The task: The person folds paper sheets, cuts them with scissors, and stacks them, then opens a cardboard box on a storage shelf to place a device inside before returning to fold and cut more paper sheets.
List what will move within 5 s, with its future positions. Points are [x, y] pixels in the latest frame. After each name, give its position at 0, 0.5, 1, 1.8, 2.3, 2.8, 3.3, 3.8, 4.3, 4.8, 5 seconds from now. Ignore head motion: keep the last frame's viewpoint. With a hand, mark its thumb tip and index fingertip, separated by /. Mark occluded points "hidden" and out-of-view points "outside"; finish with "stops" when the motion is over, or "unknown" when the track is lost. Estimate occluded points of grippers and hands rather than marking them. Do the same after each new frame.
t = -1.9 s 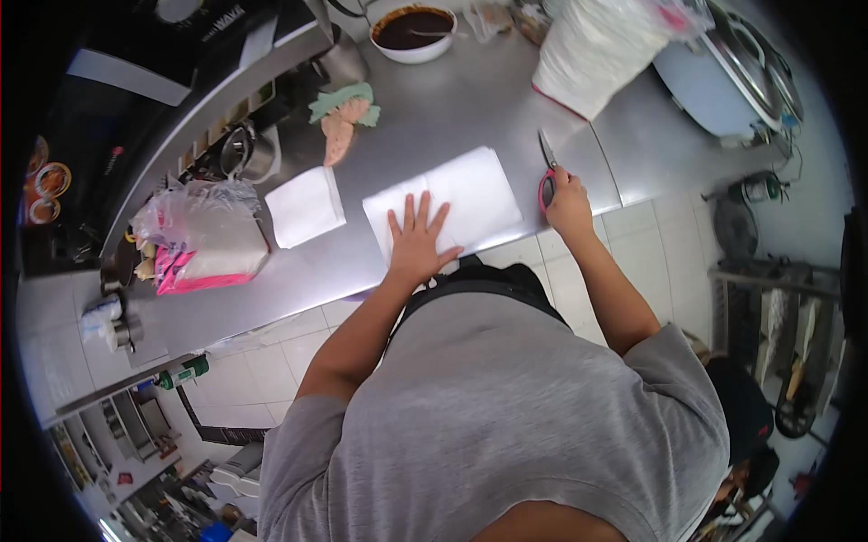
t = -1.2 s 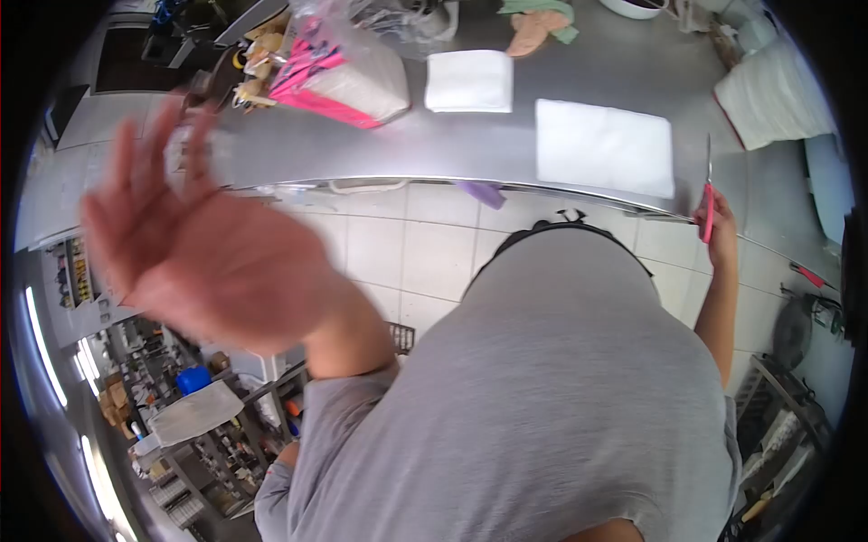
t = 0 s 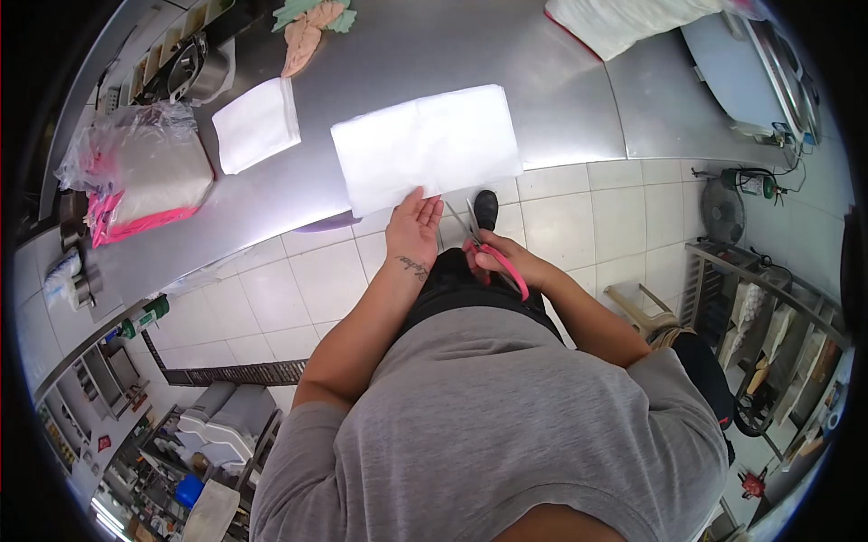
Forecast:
pink-handled scissors: [486, 248] [462, 215] [457, 213] [455, 209] [453, 210] [447, 202] [449, 197] [495, 216] [545, 218] [562, 209] [556, 205]
stack of white paper sheets: [427, 148] [438, 151] [434, 152] [434, 146] [427, 142] [424, 138] [426, 141] [413, 180] [430, 184] [601, 114] [576, 111]
left hand: [418, 190]/[417, 191] [442, 192]/[432, 195] [438, 190]/[426, 197] [439, 185]/[433, 193] [432, 182]/[426, 189] [430, 180]/[424, 184] [432, 185]/[423, 185] [385, 101]/[343, 73] [450, 86]/[426, 60] [479, 131]/[551, 73] [451, 118]/[535, 57]
right hand: [472, 258]/[466, 250] [446, 217]/[447, 221] [441, 216]/[447, 222] [439, 211]/[446, 218] [436, 212]/[443, 217] [432, 206]/[442, 216] [431, 198]/[441, 211] [479, 241]/[483, 230] [542, 222]/[525, 234] [539, 250]/[520, 196] [537, 256]/[509, 191]

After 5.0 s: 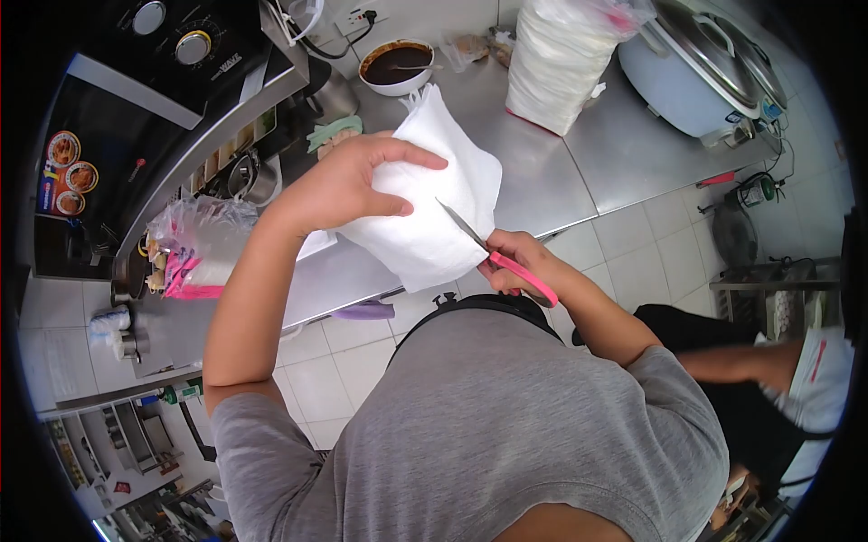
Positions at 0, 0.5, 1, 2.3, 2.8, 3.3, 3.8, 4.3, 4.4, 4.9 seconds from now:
pink-handled scissors: [495, 255] [468, 250] [461, 252] [413, 260] [424, 243] [470, 242] [506, 180] [502, 188] stops
stack of white paper sheets: [431, 192] [411, 202] [403, 201] [413, 233] [419, 230] [396, 273] [398, 262] [402, 259] stops
half stack of white paper sheets: hidden hidden hidden hidden hidden [457, 178] [421, 199] [432, 212] [441, 212] [500, 196]
left hand: [401, 211]/[437, 168] [384, 219]/[426, 172] [371, 223]/[410, 167] [402, 260]/[430, 180] [413, 259]/[442, 186] [402, 235]/[421, 183] [388, 235]/[378, 199] [395, 234]/[389, 202] [391, 238]/[386, 213] [384, 240]/[384, 235]
right hand: [482, 288]/[467, 254] [459, 287]/[436, 238] [448, 285]/[433, 245] [433, 303]/[403, 211] [426, 276]/[416, 221] [483, 276]/[475, 258] [512, 191]/[519, 184] [408, 209]/[386, 205] [416, 204]/[401, 202] [469, 178]/[460, 172]

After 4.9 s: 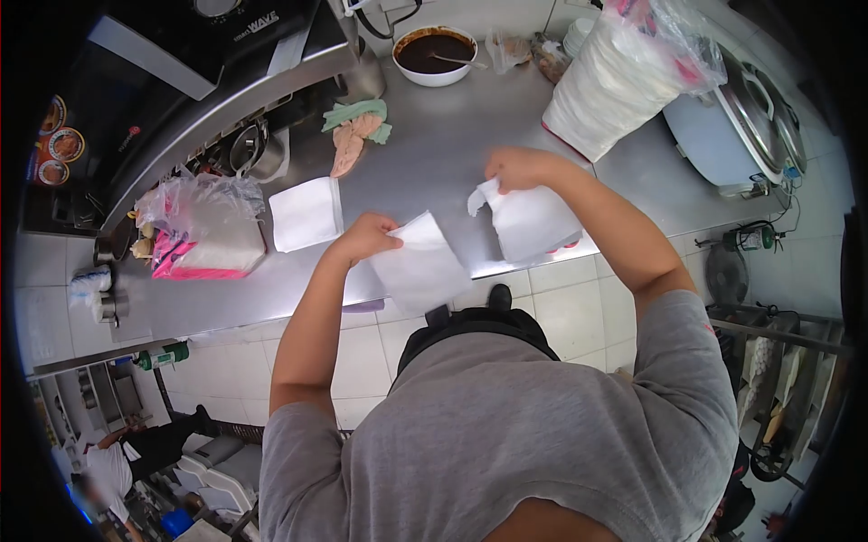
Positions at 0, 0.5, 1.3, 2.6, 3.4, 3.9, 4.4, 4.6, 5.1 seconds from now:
stack of white paper sheets: [420, 266] [391, 234] [416, 267] [405, 272] [391, 229] [392, 245] [373, 259] [332, 279] [521, 196]
half stack of white paper sheets: [530, 221] [487, 265] hidden hidden hidden hidden hidden hidden hidden
small white paper scrap: [476, 202] [437, 249] [359, 193] stops
left hand: [400, 245]/[399, 238] [431, 235]/[441, 232] [346, 206]/[330, 191] [384, 273]/[357, 259] [342, 222]/[328, 201] [318, 211]/[384, 208] [369, 260]/[369, 231] [332, 267]/[339, 235] [500, 189]/[483, 146]
right hand: [502, 197]/[492, 186] [473, 253]/[461, 247] [397, 249]/[386, 234] [380, 250]/[382, 233] [474, 188]/[464, 166] [421, 222]/[420, 197] [452, 233]/[461, 212] [474, 234]/[483, 212] [567, 197]/[529, 179]

